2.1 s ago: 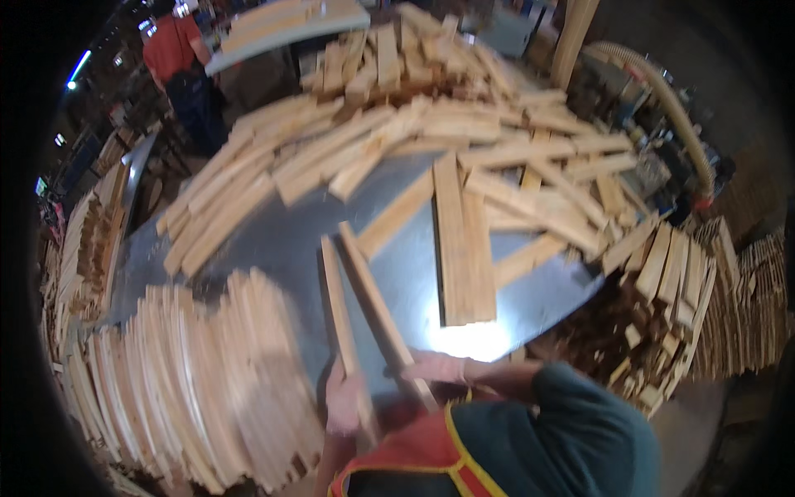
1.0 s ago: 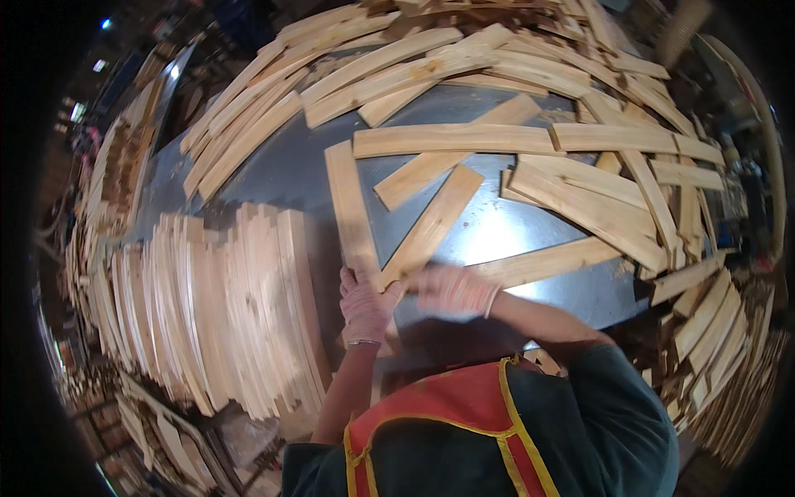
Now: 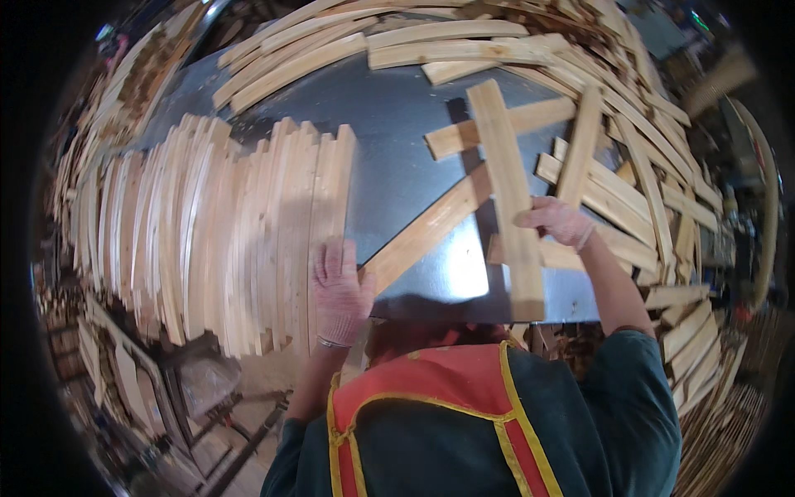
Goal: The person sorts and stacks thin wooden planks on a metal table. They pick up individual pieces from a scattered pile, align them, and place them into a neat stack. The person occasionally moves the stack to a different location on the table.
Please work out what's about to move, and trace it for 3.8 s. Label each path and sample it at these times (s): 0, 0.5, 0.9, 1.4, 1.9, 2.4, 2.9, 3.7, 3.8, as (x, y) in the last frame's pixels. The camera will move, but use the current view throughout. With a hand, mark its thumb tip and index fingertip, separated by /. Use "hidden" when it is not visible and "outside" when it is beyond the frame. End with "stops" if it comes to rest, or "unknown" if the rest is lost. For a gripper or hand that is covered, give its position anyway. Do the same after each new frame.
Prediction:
thin wooden plank: (425, 234) (433, 219) (437, 214) (367, 231) (336, 219) (345, 219) hidden hidden hidden
thin wooden plank: (507, 193) (341, 214) (337, 221) (337, 221) hidden hidden hidden hidden hidden
thin wooden plank: (579, 149) (579, 149) (555, 144) (429, 221) (357, 224) (360, 228) (360, 228) hidden hidden
thin wooden plank: (559, 255) (559, 255) (559, 255) (559, 255) (573, 255) (497, 282) (397, 226) (359, 223) (359, 223)
thin wooden plank: hidden (710, 204) (710, 204) (710, 204) (710, 204) (653, 175) (490, 218) (377, 230) (377, 230)
thin wooden plank: (609, 239) (609, 239) (609, 239) (609, 239) (609, 239) (609, 239) (609, 239) (572, 250) (566, 251)
left hand: (368, 275)/(347, 241) (348, 294)/(323, 260) (397, 270)/(383, 229) (371, 271)/(370, 257) (357, 296)/(338, 264) (462, 312)/(468, 270) (398, 274)/(389, 257) (436, 292)/(432, 250) (450, 293)/(449, 249)
right hand: (519, 219)/(521, 222) (355, 283)/(353, 278) (541, 181)/(563, 163) (426, 285)/(433, 263) (502, 259)/(504, 234) (615, 213)/(632, 207) (486, 249)/(491, 234) (521, 252)/(518, 217) (519, 247)/(518, 213)

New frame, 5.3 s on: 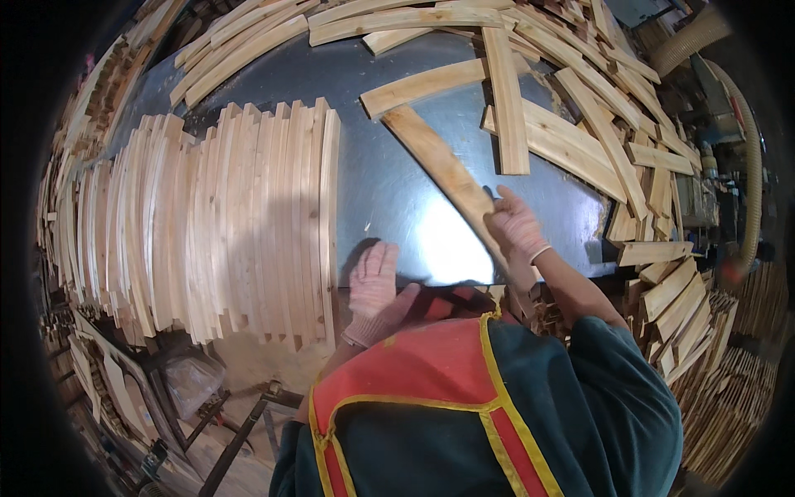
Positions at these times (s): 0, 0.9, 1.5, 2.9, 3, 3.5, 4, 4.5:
thin wooden plank: (329, 217) (396, 219) (334, 203) hidden hidden hidden hidden hidden
wooden plank with dark knots: (453, 180) (424, 224) (443, 205) (283, 197) (280, 192) (463, 33) hidden hidden
thin wooden plank: hidden hidden hidden (361, 200) (344, 206) (340, 200) stops
thin wooden plank: (435, 82) (435, 82) (435, 82) (435, 82) (435, 82) (435, 82) (443, 137) (377, 192)
thin wooden plank: hidden hidden hidden (601, 102) (601, 102) (601, 102) (462, 82) (456, 176)
left hand: (413, 286)/(389, 246) (400, 236)/(397, 208) (352, 264)/(324, 235) (323, 290)/(318, 282) (316, 290)/(308, 281) (405, 217)/(379, 177) (411, 227)/(389, 192) (378, 285)/(376, 271)
right hand: (491, 214)/(494, 189) (409, 263)/(420, 212) (460, 209)/(431, 195) (364, 299)/(381, 262) (352, 307)/(364, 270) (452, 143)/(443, 127) (501, 111)/(496, 79) (456, 209)/(452, 198)

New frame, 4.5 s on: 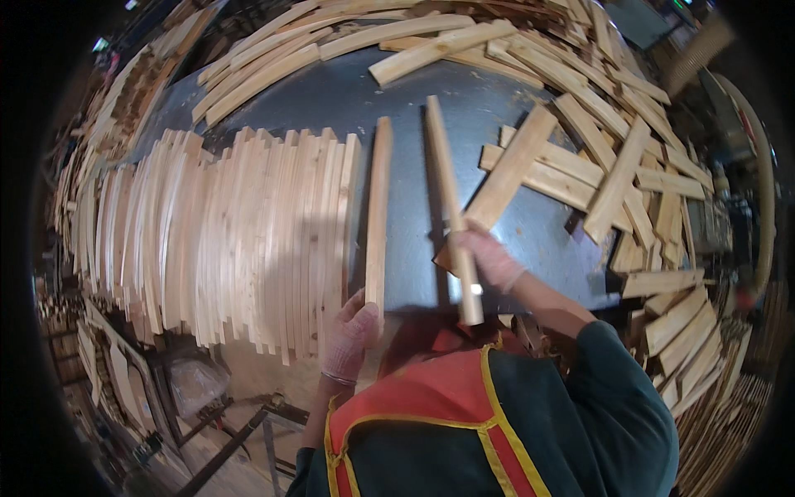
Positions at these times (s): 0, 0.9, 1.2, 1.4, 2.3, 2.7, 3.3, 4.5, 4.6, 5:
thin wooden plank: (378, 217) (337, 223) hidden hidden hidden hidden hidden hidden hidden hidden
thin wooden plank: (503, 178) (523, 168) (495, 163) (430, 183) hidden hidden hidden hidden hidden hidden
thin wooden plank: (452, 205) (362, 224) (362, 224) hidden hidden hidden hidden hidden hidden hidden
thin wooden plank: (617, 178) (616, 164) (600, 144) (577, 146) hidden hidden hidden hidden hidden hidden
stack of aligned wooden planks: hidden (327, 233) (327, 233) (327, 233) (350, 255) (368, 239) (303, 103) (209, 233) (218, 229) (285, 183)
left hand: (372, 306)/(374, 293) (462, 270)/(445, 228) (454, 269)/(456, 259) (432, 297)/(425, 277) (327, 353)/(346, 345) (350, 250)/(327, 257) (279, 164)/(235, 149) (226, 261)/(210, 229) (262, 269)/(253, 232) (361, 280)/(366, 242)
right hand: (454, 237)/(453, 227) (601, 194)/(620, 175) (608, 194)/(624, 168) (585, 194)/(596, 170) (414, 221)/(430, 197) (420, 210)/(432, 194) (387, 115)/(403, 88) (246, 267)/(255, 251) (299, 230)/(311, 216) (542, 186)/(539, 166)

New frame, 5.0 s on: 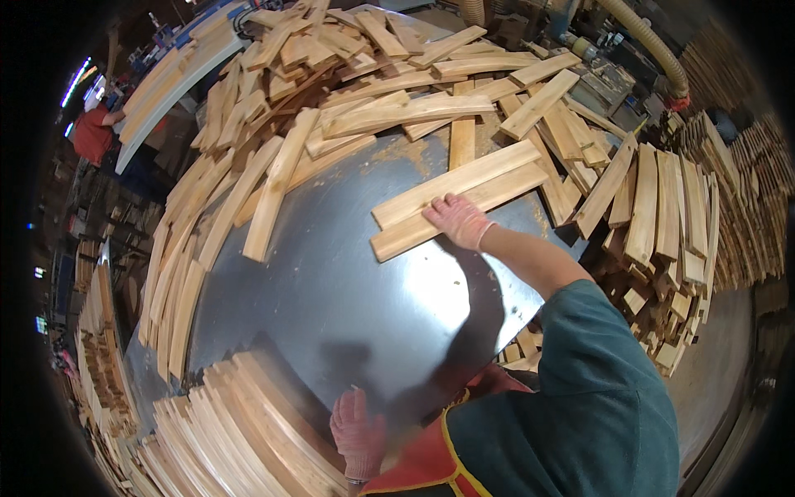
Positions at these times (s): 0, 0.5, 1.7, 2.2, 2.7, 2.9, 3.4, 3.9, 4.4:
thin wooden plank: (462, 211) (406, 336) (263, 408) hidden hidden hidden hidden hidden hidden
thin wooden plank: (456, 183) (449, 185) (276, 401) hidden hidden hidden hidden hidden hidden
wooden plank with bark edge: (407, 113) (407, 113) (390, 115) (392, 229) (397, 275) stops
thin wooden plank: (281, 184) (281, 184) (281, 184) (285, 178) (300, 262) (314, 278) (299, 400) (287, 381) hidden
thin wooden plank: hidden hidden (346, 124) (346, 124) (333, 165) (369, 188) (363, 296) (307, 375) (299, 398)
thin wooden plank: hidden hidden hidden (349, 114) (377, 171) (391, 250) stops
left hand: (379, 418)/(356, 392) (410, 367)/(379, 340) (323, 355)/(287, 333) (282, 254)/(249, 235) (330, 350)/(335, 338) (349, 348)/(353, 337) (357, 451)/(325, 446) (341, 413)/(312, 401) (312, 409)/(280, 405)
right hand: (442, 224)/(426, 210) (452, 203)/(440, 177) (389, 153)/(387, 130) (373, 157)/(368, 138) (383, 163)/(390, 149) (408, 204)/(420, 192) (391, 322)/(392, 323) (368, 374)/(360, 370) (267, 150)/(271, 158)

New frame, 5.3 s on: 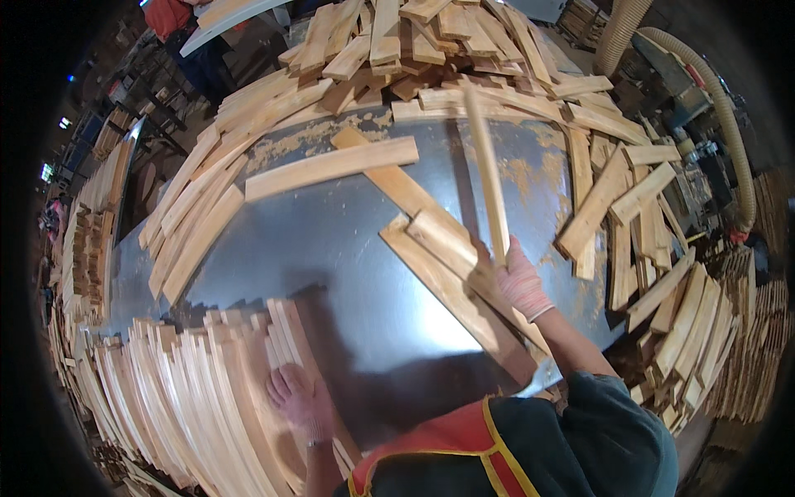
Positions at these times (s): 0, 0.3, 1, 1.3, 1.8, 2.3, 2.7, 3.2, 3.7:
thin wooden plank: (470, 271) (470, 271) (470, 271) (482, 276) (327, 378) (316, 367) hidden hidden hidden
thin wooden plank: (489, 186) (472, 221) (305, 361) (310, 359) hidden hidden hidden hidden hidden
thin wooden plank: hidden hidden hidden hidden (475, 99) (475, 99) (469, 103) (572, 218) (568, 281)
thin wooden plank: hidden hidden hidden hidden (449, 110) (449, 110) (449, 110) (540, 195) (540, 245)
left hand: (314, 381)/(281, 366) (319, 373)/(285, 357) (316, 378)/(286, 361) (320, 379)/(290, 362) (329, 375)/(297, 356) (322, 389)/(302, 374) (315, 402)/(293, 386) (317, 391)/(294, 374) (321, 375)/(295, 356)
right hand: (497, 270)/(505, 240) (507, 311)/(513, 273) (486, 134)/(505, 102) (494, 313)/(510, 275) (358, 419)/(344, 398) (476, 118)/(489, 103) (453, 85)/(468, 76) (524, 287)/(535, 275) (550, 310)/(575, 279)

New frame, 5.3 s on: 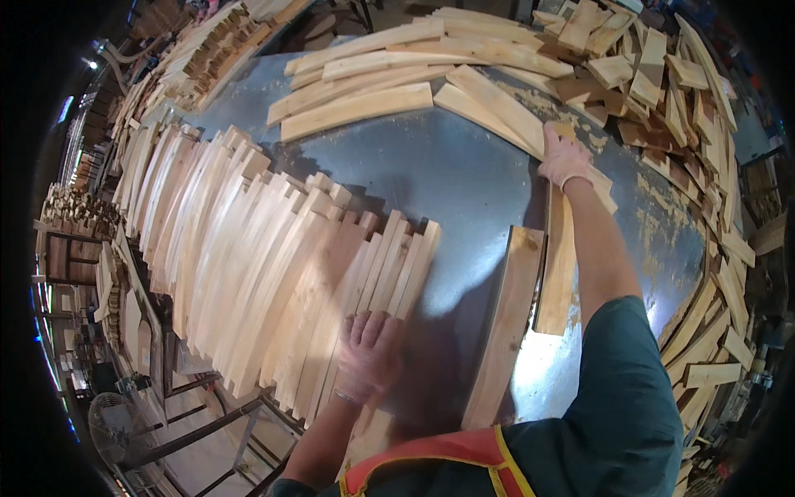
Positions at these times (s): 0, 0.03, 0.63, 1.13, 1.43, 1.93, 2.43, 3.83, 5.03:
wooden plank with bark edge: (503, 326) (503, 326) (503, 326) (539, 289) (559, 214) hidden hidden hidden hidden
thin wooden plank: (515, 130) (514, 134) (407, 332) hidden hidden hidden hidden hidden hidden
orange-toned wooden plank: (558, 242) (558, 242) (558, 242) (558, 242) (544, 237) (444, 309) (415, 277) hidden hidden
loose bunch of wooden planks: hidden hidden hidden (686, 381) (686, 381) (686, 381) (686, 381) (689, 358) (505, 338)
left hand: (391, 346)/(394, 318) (391, 345)/(395, 318) (413, 358)/(407, 321) (406, 343)/(408, 305) (398, 357)/(403, 321) (402, 330)/(400, 290) (407, 324)/(395, 285) (694, 350)/(683, 340) (466, 413)/(453, 367)
right hand: (546, 165)/(550, 126) (546, 167)/(552, 128) (408, 374)/(429, 344) (524, 345)/(549, 318) (538, 272)/(573, 238) (405, 370)/(417, 351) (667, 383)/(670, 378) (702, 372)/(692, 374) (491, 377)/(524, 358)

